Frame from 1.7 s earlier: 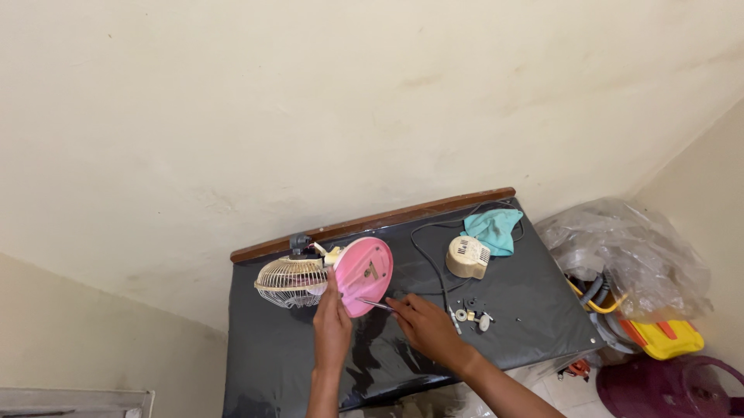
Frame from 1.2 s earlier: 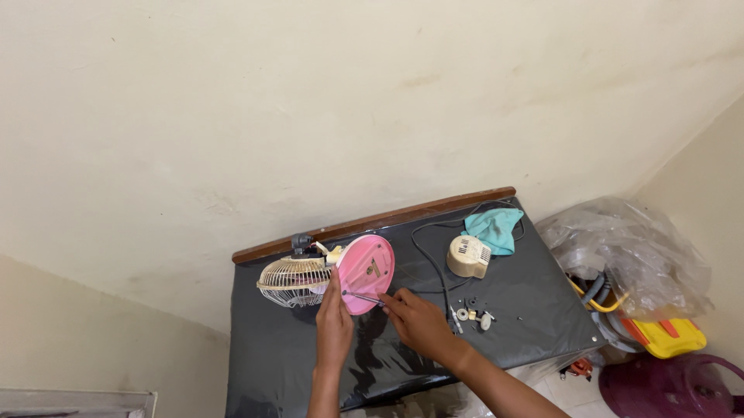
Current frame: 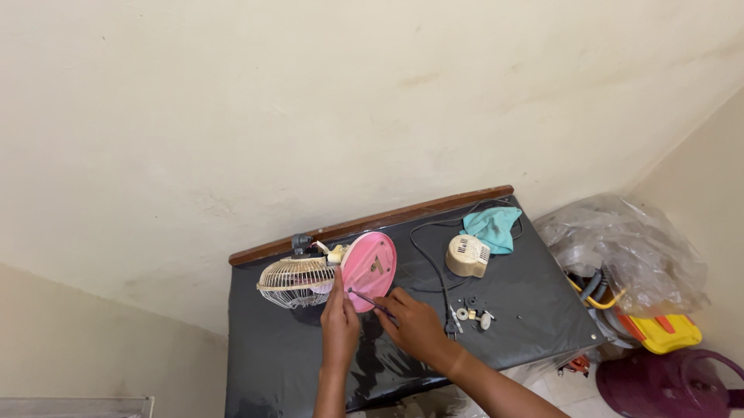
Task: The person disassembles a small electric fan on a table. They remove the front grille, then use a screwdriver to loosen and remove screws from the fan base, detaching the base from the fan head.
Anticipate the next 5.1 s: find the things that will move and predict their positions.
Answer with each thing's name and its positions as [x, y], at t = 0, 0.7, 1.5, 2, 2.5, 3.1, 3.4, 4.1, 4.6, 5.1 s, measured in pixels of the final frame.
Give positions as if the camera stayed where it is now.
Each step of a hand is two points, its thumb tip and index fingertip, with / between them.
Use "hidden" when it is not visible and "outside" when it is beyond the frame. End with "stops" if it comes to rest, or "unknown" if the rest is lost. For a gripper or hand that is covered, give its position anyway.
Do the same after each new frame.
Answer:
small pink and cream electric fan: [330, 272] [330, 273] [348, 268] [357, 274] stops
blue-handled screwdriver: [380, 307] [380, 305] [378, 313] [391, 314] [402, 308] [413, 307] [417, 308] [415, 306] [410, 304] [409, 312]
left hand: [344, 297]/[336, 267] [351, 296]/[329, 270] [345, 301]/[337, 280] [354, 295]/[355, 283] [365, 302]/[366, 280] [376, 302]/[375, 280] [379, 301]/[380, 282] [377, 301]/[377, 281] stops
right hand: [378, 313]/[378, 302] [380, 303]/[377, 299] [379, 320]/[376, 306] [389, 318]/[384, 312] [403, 313]/[400, 302] [408, 306]/[408, 311] [415, 307]/[415, 312] [416, 306]/[415, 312] [411, 309]/[412, 308] [414, 308]/[407, 314]

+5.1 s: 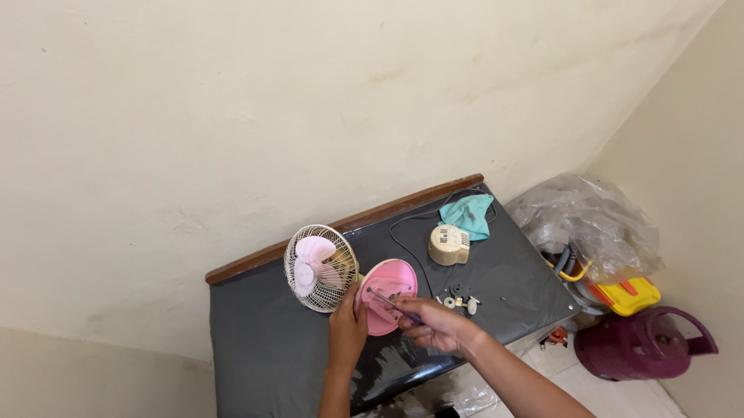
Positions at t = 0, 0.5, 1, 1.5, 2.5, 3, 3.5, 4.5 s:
blue-handled screwdriver: [396, 308] [394, 303] [395, 302] [393, 303] [400, 296] stops
right hand: [401, 303]/[395, 310] [396, 308]/[390, 298] [398, 304]/[387, 307] [395, 306]/[382, 290] [397, 301]/[403, 301] [396, 298]/[409, 302] [401, 290]/[416, 301] [398, 300]/[407, 294]

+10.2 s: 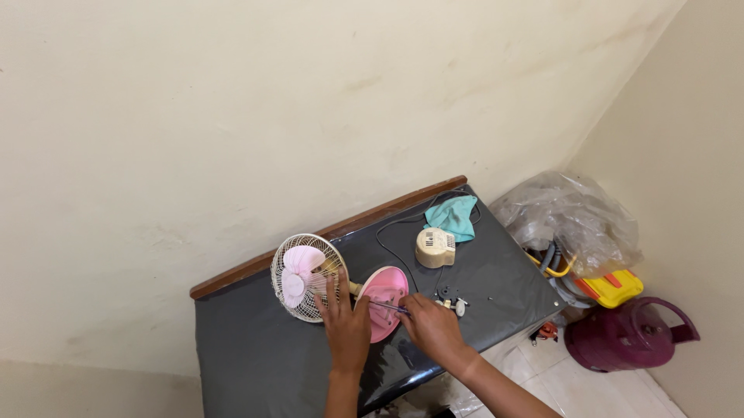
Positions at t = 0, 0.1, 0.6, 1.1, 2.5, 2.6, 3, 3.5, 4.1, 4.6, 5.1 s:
blue-handled screwdriver: [398, 309] [397, 310] [393, 310] [393, 310] [397, 316] [398, 317] [398, 317] [413, 310] [473, 300] [497, 298] [497, 295]
left hand: [366, 305]/[366, 297] [366, 305]/[366, 296] [360, 309]/[362, 295] [363, 305]/[353, 287] [367, 309]/[357, 290] [365, 309]/[357, 290] [366, 310]/[355, 292] [393, 311]/[381, 285] [461, 327]/[458, 295] [477, 331]/[474, 298] [478, 327]/[475, 295]
right hand: [398, 316]/[404, 307] [397, 316]/[404, 307] [393, 317]/[396, 309] [392, 318]/[397, 308] [401, 324]/[400, 314] [401, 323]/[400, 313] [401, 326]/[400, 314] [420, 320]/[415, 308] [476, 311]/[474, 300] [499, 306]/[498, 296] [498, 303]/[498, 294]

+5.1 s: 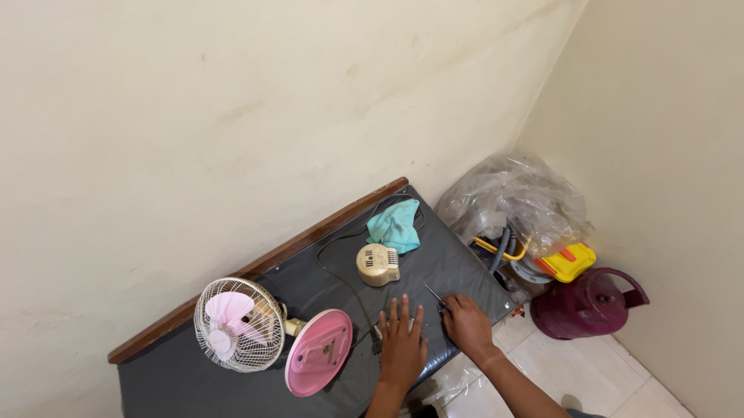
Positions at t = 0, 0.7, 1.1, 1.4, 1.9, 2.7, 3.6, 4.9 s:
left hand: [426, 342]/[419, 308] [403, 348]/[393, 315] [370, 356]/[358, 325] [341, 371]/[327, 337] [310, 381]/[285, 350] [302, 385]/[278, 353] [303, 384]/[276, 355] [349, 377]/[339, 342]
right hand: [445, 311]/[444, 302] [406, 324]/[402, 301] [369, 337]/[364, 317] [340, 347]/[335, 331] [300, 365]/[297, 349] [293, 365]/[294, 351] [292, 359]/[299, 349] [350, 349]/[355, 338]

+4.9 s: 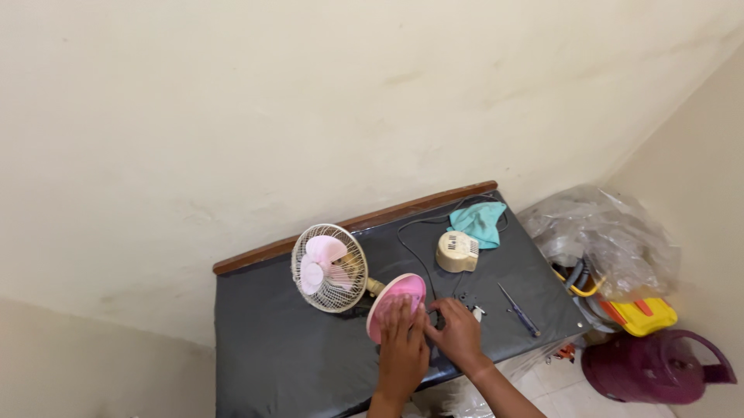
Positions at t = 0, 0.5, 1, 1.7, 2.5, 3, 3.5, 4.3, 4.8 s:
blue-handled screwdriver: [520, 311] [520, 311] [520, 311] [522, 308] [501, 310] [464, 325] [451, 318] stops
left hand: [421, 339]/[420, 304] [447, 356]/[451, 322] [458, 356]/[459, 323] [480, 357]/[487, 322] [464, 355]/[469, 319] [437, 346]/[439, 312] [407, 346]/[403, 311] [401, 344]/[398, 308] [401, 343]/[397, 308]
right hand: [425, 316]/[432, 307] [463, 330]/[469, 321] [479, 336]/[482, 328] [515, 323]/[521, 308] [501, 316]/[506, 308] [463, 326]/[464, 319] [449, 320]/[452, 314] [445, 320]/[448, 313] [442, 321]/[445, 313]

